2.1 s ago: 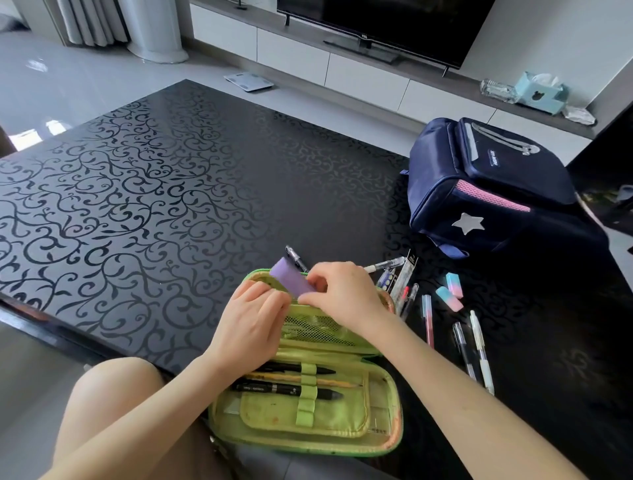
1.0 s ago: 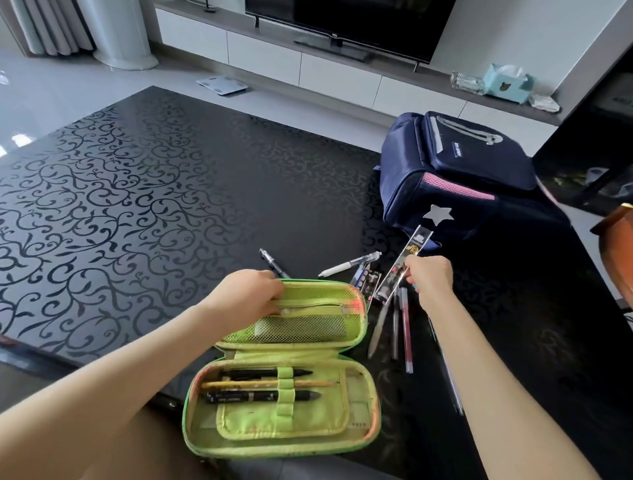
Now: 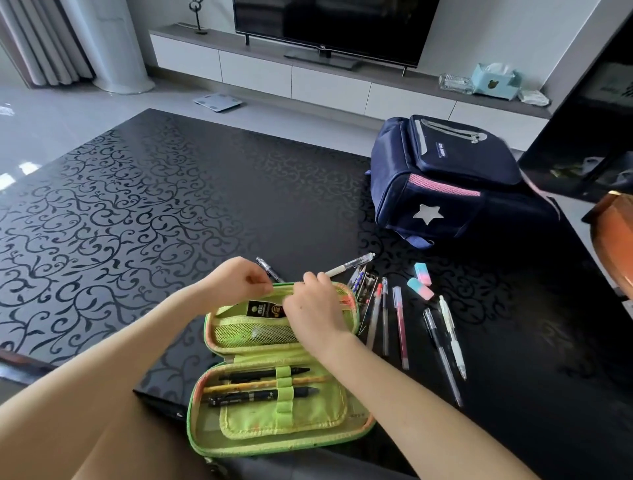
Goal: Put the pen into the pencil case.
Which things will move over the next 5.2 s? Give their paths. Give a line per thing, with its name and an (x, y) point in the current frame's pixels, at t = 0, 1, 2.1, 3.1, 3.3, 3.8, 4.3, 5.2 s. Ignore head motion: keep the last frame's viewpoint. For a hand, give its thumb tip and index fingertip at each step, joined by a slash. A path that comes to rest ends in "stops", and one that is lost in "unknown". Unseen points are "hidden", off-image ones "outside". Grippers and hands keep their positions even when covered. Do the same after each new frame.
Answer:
long pencil lead box: (269, 310) (284, 309) hidden hidden hidden hidden hidden hidden
clear pencil lead box: (367, 292) (376, 281) (290, 313) (290, 313) (290, 313) hidden hidden hidden
blue dotted pencil: (359, 280) (359, 280) (359, 280) (390, 264) (348, 274) (291, 300) (321, 334) (198, 396)
black gel pen: (354, 277) (354, 277) (354, 277) (382, 250) (343, 264) (280, 296) (318, 326) (352, 355)
left hand: (272, 288)/(270, 291) (268, 293)/(266, 292) (276, 312)/(272, 312) (279, 298)/(277, 294) (281, 296)/(278, 295) (275, 294)/(279, 293) (293, 302)/(301, 319) (141, 402)/(151, 394)
right hand: (302, 298)/(298, 309) (382, 273)/(386, 261) (350, 299)/(347, 313) (387, 270)/(408, 284) (345, 286)/(370, 297) (294, 296)/(298, 294) (332, 358)/(331, 370) (359, 369)/(356, 386)

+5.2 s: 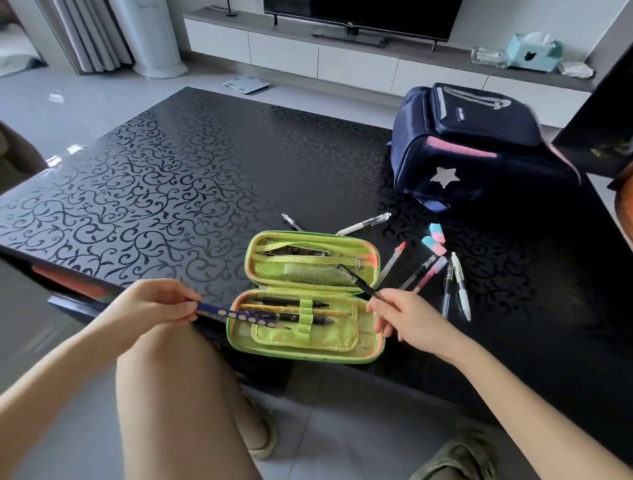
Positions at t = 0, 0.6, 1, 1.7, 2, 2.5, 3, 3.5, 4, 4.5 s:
green pencil case: (309, 297) (309, 297) (309, 297) (309, 297) (310, 296) (313, 295) (320, 296) (317, 304) stops
blue dotted pencil: (235, 315) (270, 323) (297, 326) (311, 308) stops
black gel pen: (364, 286) (355, 295) (351, 290) (275, 316) (267, 331) (313, 331) (311, 319) stops
left hand: (192, 311)/(200, 305) (243, 328)/(241, 324) (265, 331)/(263, 327) (258, 318)/(264, 314) (242, 333)/(237, 333) (302, 337)/(299, 330) (305, 274)/(303, 271) (363, 253)/(347, 256) (334, 253)/(333, 256) (290, 244)/(281, 230)
right hand: (370, 300)/(367, 315) (361, 306)/(368, 327) (357, 303)/(356, 311) (314, 310)/(312, 306) (347, 316)/(344, 315) (356, 317)/(347, 311) (369, 250)/(371, 248) (373, 249)/(373, 264) (382, 254)/(382, 269) (387, 232)/(389, 243)

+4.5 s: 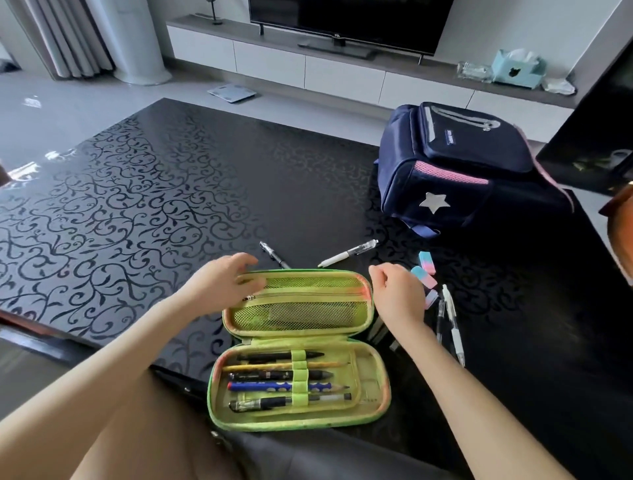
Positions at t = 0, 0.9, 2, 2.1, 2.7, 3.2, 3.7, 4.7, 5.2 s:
green pencil case: (300, 348) (300, 351) (299, 313) stops
white pen and clear black pen: (348, 253) (307, 225) (288, 359) (289, 356) (274, 354) stops
pink and dark red pen: (427, 304) (427, 304) (427, 304) (427, 304) (427, 304) (427, 304) (437, 306) (294, 334) (277, 339)
white pen and black gel pen: (449, 324) (449, 324) (449, 324) (449, 324) (449, 324) (450, 340) (453, 345) (283, 297) (264, 316)
left hand: (266, 281)/(257, 263) (267, 311)/(279, 278) (260, 338)/(262, 341) (250, 329)/(256, 331) (275, 331)/(278, 324) (392, 308)/(388, 314) (414, 310)/(409, 310) (277, 337)/(278, 327) (236, 325)/(240, 314)
right hand: (374, 265)/(376, 276) (322, 243)/(334, 249) (304, 364)/(309, 352) (306, 360)/(310, 353) (392, 310)/(398, 321) (451, 319)/(458, 340) (447, 350)/(459, 358) (307, 299)/(309, 298) (291, 311)/(286, 303)

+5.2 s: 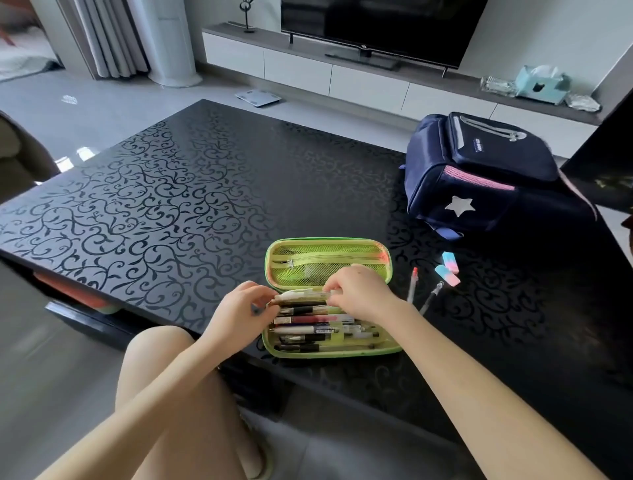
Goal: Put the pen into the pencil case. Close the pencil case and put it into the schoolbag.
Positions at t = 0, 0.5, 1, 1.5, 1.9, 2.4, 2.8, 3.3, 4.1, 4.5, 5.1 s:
green pencil case: (330, 297) (330, 297) (330, 297) (328, 297) (335, 296) (335, 296) (328, 299) (338, 310) (372, 310) (378, 304) (387, 323)
white pen and black gel pen: (302, 297) (301, 303) (313, 303) (313, 303) (313, 303) (313, 303) (313, 303) (313, 303) (313, 303) (313, 303) hidden
red-tipped pen and black pen: (421, 293) (421, 293) (418, 295) (363, 301) (303, 343) (305, 342) (318, 346) (318, 346) (318, 346) (318, 346) hidden
pair of pink and blue erasers: (449, 269) (449, 269) (449, 269) (449, 269) (449, 269) (449, 269) (449, 269) (445, 286) (423, 327) (429, 331) hidden
left hand: (276, 304)/(279, 295) (277, 306)/(278, 299) (277, 283)/(274, 271) (284, 239)/(280, 238) (282, 310)/(278, 312) (285, 314)/(275, 315) (293, 242)/(283, 238) (315, 278)/(324, 262) (358, 259)/(362, 253) (364, 254)/(370, 249) (346, 345)/(373, 314)
right hand: (325, 295)/(320, 288) (334, 293)/(305, 287) (409, 296)/(429, 288) (368, 313)/(364, 302) (315, 341)/(305, 323) (323, 331)/(326, 329) (448, 285)/(454, 271) (443, 287)/(444, 281) (423, 306)/(430, 297) (425, 318)/(432, 310) (478, 346)/(443, 326)

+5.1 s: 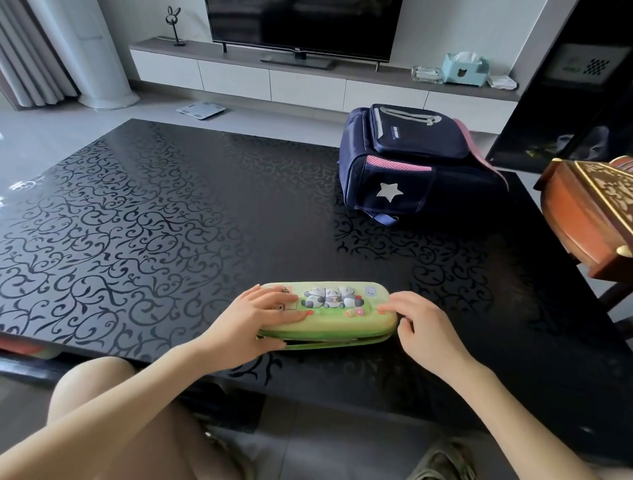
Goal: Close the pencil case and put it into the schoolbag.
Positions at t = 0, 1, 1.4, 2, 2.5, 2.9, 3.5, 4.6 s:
green pencil case: (328, 314) (323, 316) (324, 316) (325, 319) (330, 320) (334, 318) (343, 320) (553, 302)
left hand: (287, 343)/(308, 308) (288, 265)/(295, 286) (281, 277)/(276, 291) (288, 346)/(277, 363) (295, 295)/(304, 266) (305, 354)/(331, 279) (305, 345)/(338, 287) (451, 205)/(484, 170)
right hand: (410, 320)/(378, 307) (309, 348)/(317, 292) (310, 347)/(319, 295) (308, 345)/(321, 296) (297, 364)/(325, 389) (326, 380)/(336, 387) (385, 285)/(377, 287) (516, 299)/(543, 269)

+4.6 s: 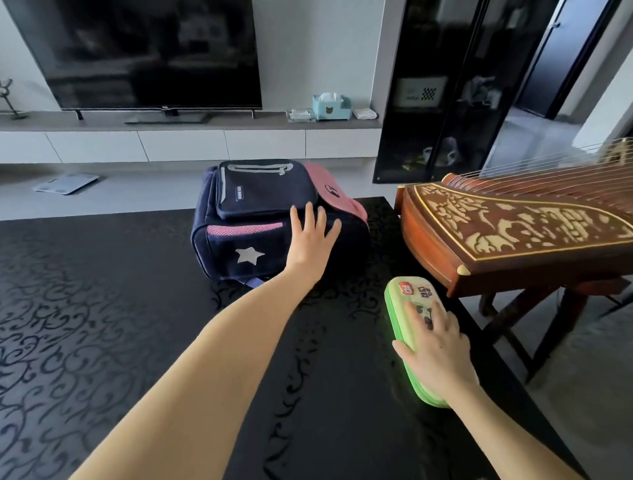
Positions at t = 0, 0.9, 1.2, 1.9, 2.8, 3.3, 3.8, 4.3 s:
green pencil case: (423, 336) (431, 342) (428, 347) (428, 347) (428, 347) (428, 347) (426, 334) (362, 362)
navy and pink schoolbag: (277, 220) (243, 319) (205, 356) (207, 364) (227, 365) (228, 367) (221, 371) (219, 377)
left hand: (314, 255)/(333, 215) (142, 359)/(167, 345) (109, 353)/(111, 356) (118, 365)/(72, 314) (126, 367)/(117, 379) (114, 305)/(124, 283) (196, 351)/(203, 313) (171, 248)/(149, 279)
right hand: (395, 339)/(411, 299) (392, 308)/(404, 309) (304, 303)/(298, 294) (270, 369)/(260, 373) (239, 338)/(246, 321) (239, 356)/(237, 334) (392, 368)/(440, 327) (369, 437)/(392, 358)

